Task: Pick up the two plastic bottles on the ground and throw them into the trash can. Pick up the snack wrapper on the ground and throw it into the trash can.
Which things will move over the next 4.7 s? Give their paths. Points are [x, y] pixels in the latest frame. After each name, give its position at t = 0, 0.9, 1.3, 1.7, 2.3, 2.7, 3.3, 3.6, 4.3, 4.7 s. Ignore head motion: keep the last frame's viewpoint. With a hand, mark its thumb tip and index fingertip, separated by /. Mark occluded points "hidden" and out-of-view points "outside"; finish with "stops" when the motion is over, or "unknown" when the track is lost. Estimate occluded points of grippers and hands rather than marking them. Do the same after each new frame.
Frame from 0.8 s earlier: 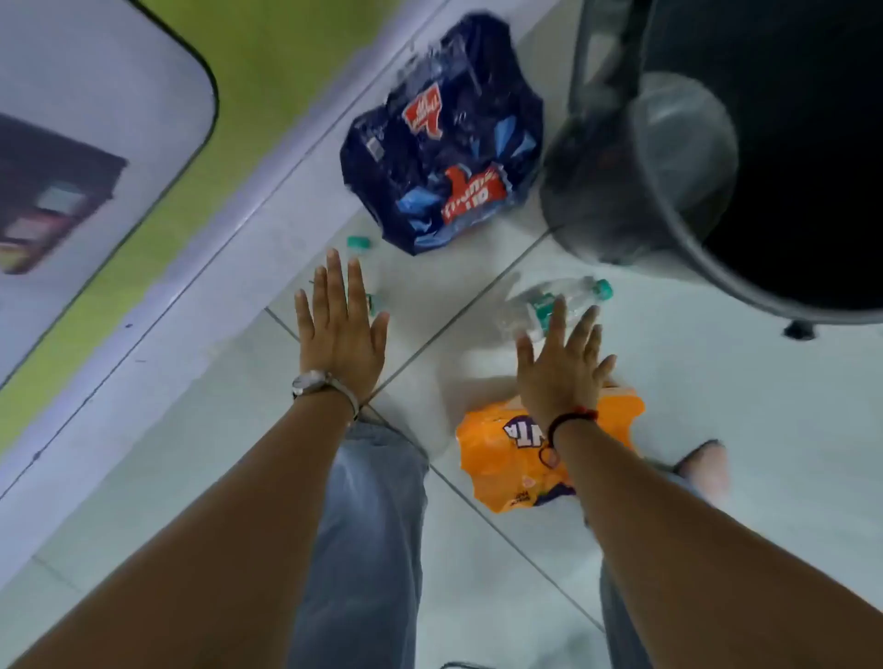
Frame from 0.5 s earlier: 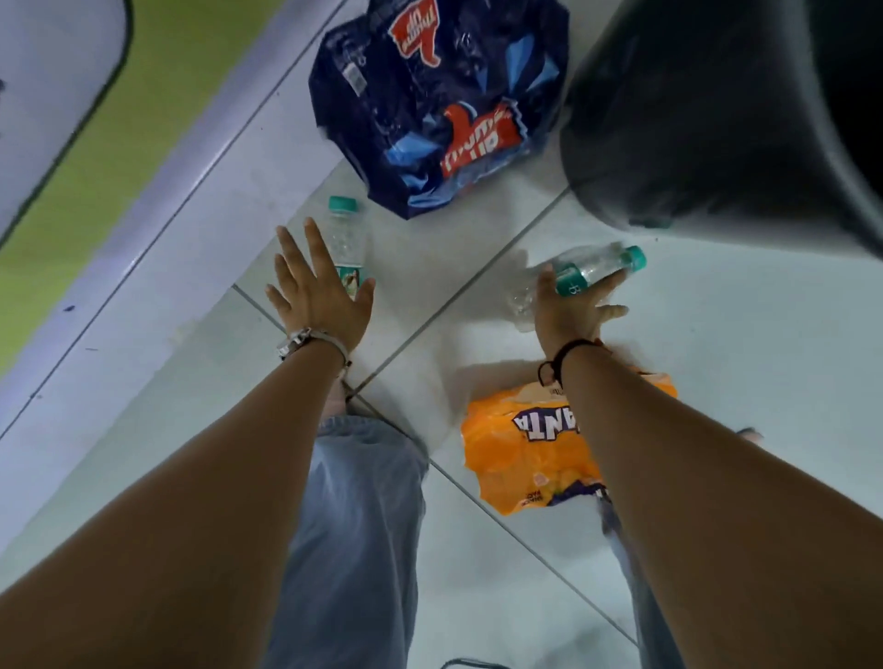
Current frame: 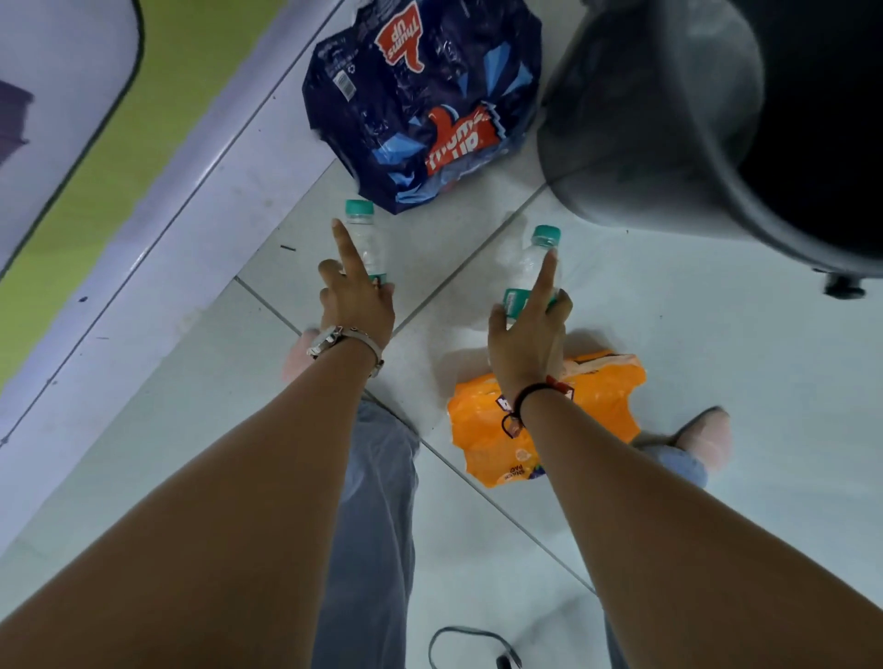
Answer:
clear plastic bottle with green cap: [367, 268] outside outside [640, 94] stops
clear plastic bottle with green cap: [527, 290] outside [819, 87] [696, 122] stops
orange Fanta wrapper: [545, 414] [545, 414] [545, 414] [545, 414] [545, 414] [535, 405] [541, 349] [492, 325] [400, 67] [420, 98]
dark blue Thums Up wrapper: [425, 97] [425, 97] [425, 97] [425, 97] [425, 97] [425, 97] [425, 97] [425, 97] [425, 97] [414, 15]
right hand: [498, 304]/[552, 254] outside outside outside [638, 465]/[647, 396] [584, 439]/[576, 392] [559, 446]/[553, 398] [525, 442]/[517, 391] [468, 128]/[463, 69] [476, 151]/[466, 90]

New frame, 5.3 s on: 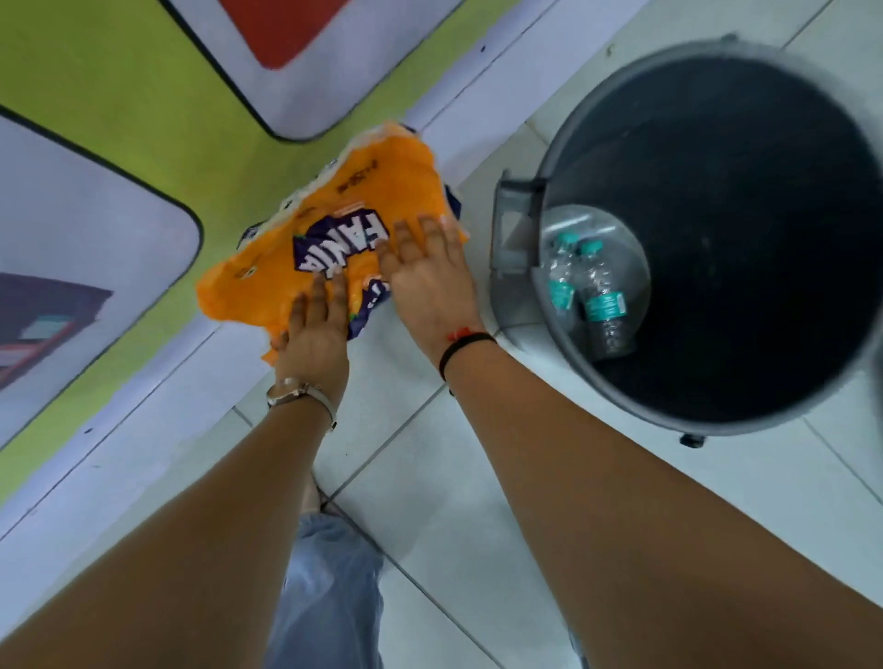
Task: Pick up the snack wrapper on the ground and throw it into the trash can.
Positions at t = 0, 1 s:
orange Fanta wrapper: [335, 244] [711, 243]
dark blue Thums Up wrapper: [362, 283] [746, 199]
left hand: [313, 338]/[328, 260] [598, 306]/[680, 215]
right hand: [398, 257]/[383, 226] [687, 353]/[679, 298]

